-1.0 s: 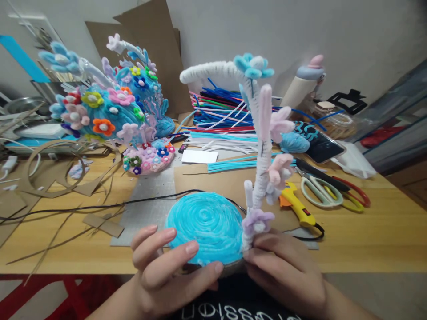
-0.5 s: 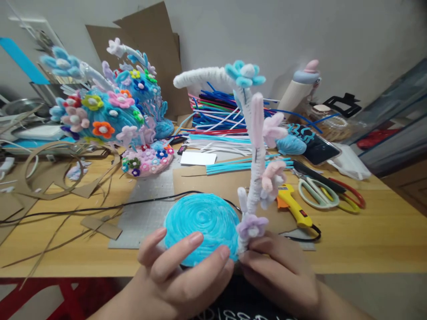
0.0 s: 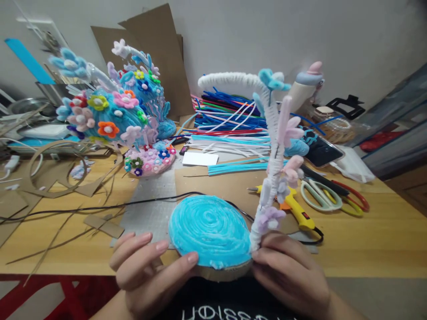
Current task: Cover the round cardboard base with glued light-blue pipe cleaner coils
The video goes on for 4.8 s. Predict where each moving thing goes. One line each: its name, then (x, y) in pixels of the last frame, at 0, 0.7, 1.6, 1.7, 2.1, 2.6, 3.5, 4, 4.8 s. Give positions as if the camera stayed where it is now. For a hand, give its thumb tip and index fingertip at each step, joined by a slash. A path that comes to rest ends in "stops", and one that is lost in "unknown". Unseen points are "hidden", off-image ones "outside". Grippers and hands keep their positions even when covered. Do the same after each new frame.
round cardboard base with blue coils and white flowered stem: (211, 233) (215, 233) (211, 233) (211, 233) (208, 231) (203, 222) (203, 220) (204, 220) (199, 220)
long light-blue pipe cleaner: hidden hidden (233, 251) (231, 248) hidden hidden hidden hidden (279, 275)
left hand: (182, 250)/(187, 261) (185, 249)/(190, 249) (189, 259)/(194, 235) (186, 269)/(194, 230) (192, 256)/(210, 261) (207, 256)/(223, 254) (221, 261)/(232, 257) (222, 261)/(234, 255) (214, 259)/(227, 255)
right hand: (259, 254)/(252, 258) (260, 255)/(254, 259) (257, 255)/(251, 261) (257, 256)/(249, 261) (250, 258)/(242, 260) (245, 253)/(234, 249) (257, 252)/(249, 257) (266, 255)/(249, 255) (295, 272)/(285, 253)

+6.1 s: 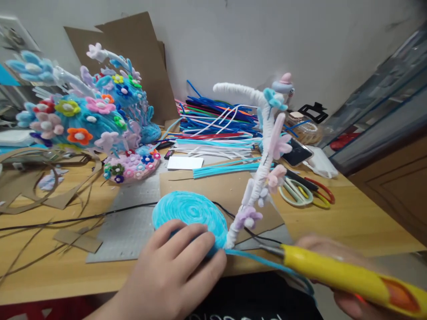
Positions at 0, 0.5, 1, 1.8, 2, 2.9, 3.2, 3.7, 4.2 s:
yellow hot glue gun: (350, 280) (306, 282) (303, 285) (293, 290) (292, 289) (297, 222) (268, 211) (224, 195) (218, 201)
left hand: (210, 265)/(224, 255) (217, 264)/(226, 258) (220, 266)/(226, 257) (219, 264)/(226, 258) (217, 268)/(225, 259) (207, 265)/(221, 257) (205, 263)/(218, 257) (200, 256)/(214, 260) (200, 253)/(214, 260)
right hand: (343, 291)/(304, 269) (295, 306)/(296, 297) (283, 300)/(290, 282) (298, 310)/(291, 282) (291, 295)/(289, 281) (291, 230)/(291, 233) unknown

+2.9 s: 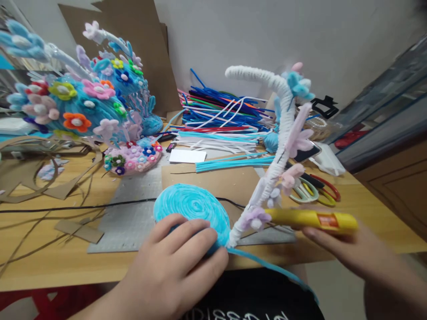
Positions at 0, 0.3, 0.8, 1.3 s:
yellow hot glue gun: (308, 220) (279, 208) (235, 191) (232, 200)
left hand: (213, 261)/(226, 253) (211, 259)/(223, 253) (205, 252)/(219, 256) (205, 248)/(218, 255)

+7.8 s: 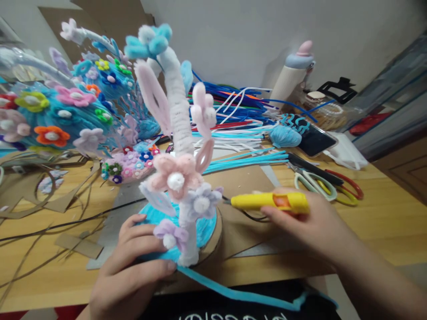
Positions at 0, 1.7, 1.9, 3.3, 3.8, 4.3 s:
round cardboard base with blue coils and white flowered stem: (179, 229) (171, 241) (172, 237) (167, 232) (163, 231) (170, 228)
yellow hot glue gun: (270, 202) (260, 181) stops
long light-blue pipe cleaner: (257, 300) hidden hidden hidden hidden (271, 259)
left hand: (167, 259)/(173, 268) (185, 286)/(204, 285) (186, 285)/(202, 286) (168, 270)/(186, 278) (168, 266)/(184, 274) (178, 261)/(189, 271)

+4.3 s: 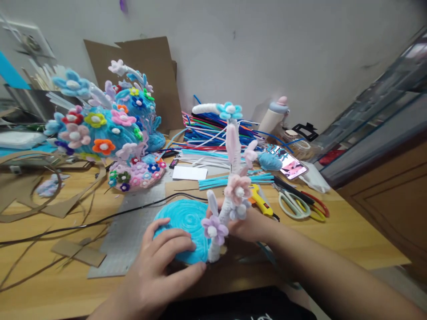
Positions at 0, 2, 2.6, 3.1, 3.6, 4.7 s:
long light-blue pipe cleaner: (268, 253) (264, 237) (264, 237) (264, 237) (271, 240) hidden
light-blue yarn ball: (270, 161) (229, 108) (235, 114) stops
right hand: (211, 226)/(203, 219) (227, 113)/(230, 107) (247, 188)/(243, 189) unknown

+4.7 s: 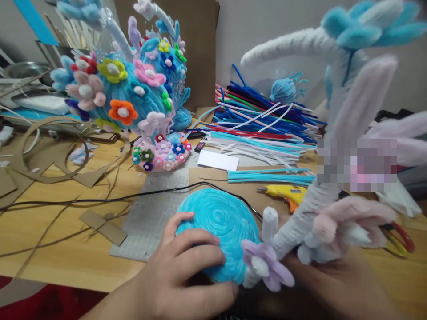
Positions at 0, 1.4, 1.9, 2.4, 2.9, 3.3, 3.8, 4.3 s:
round cardboard base with blue coils and white flowered stem: (218, 233) (219, 232) (218, 230) (221, 229) (218, 232) (221, 232) (254, 209) (242, 212)
long light-blue pipe cleaner: hidden hidden hidden hidden (267, 263) (305, 290) (276, 276) (240, 278)
left hand: (219, 275)/(236, 292) (197, 255)/(214, 271) (197, 255)/(212, 271) (204, 254)/(218, 271) (195, 255)/(212, 273) (179, 259)/(200, 272) (202, 244)/(210, 208) (202, 223)/(197, 207)
right hand: (277, 249)/(270, 254) (279, 259)/(258, 261) (282, 272)/(253, 264) (284, 275)/(255, 269) (281, 269)/(270, 268) (261, 207)/(267, 218) (287, 222)/(283, 211) (261, 241)/(267, 231)

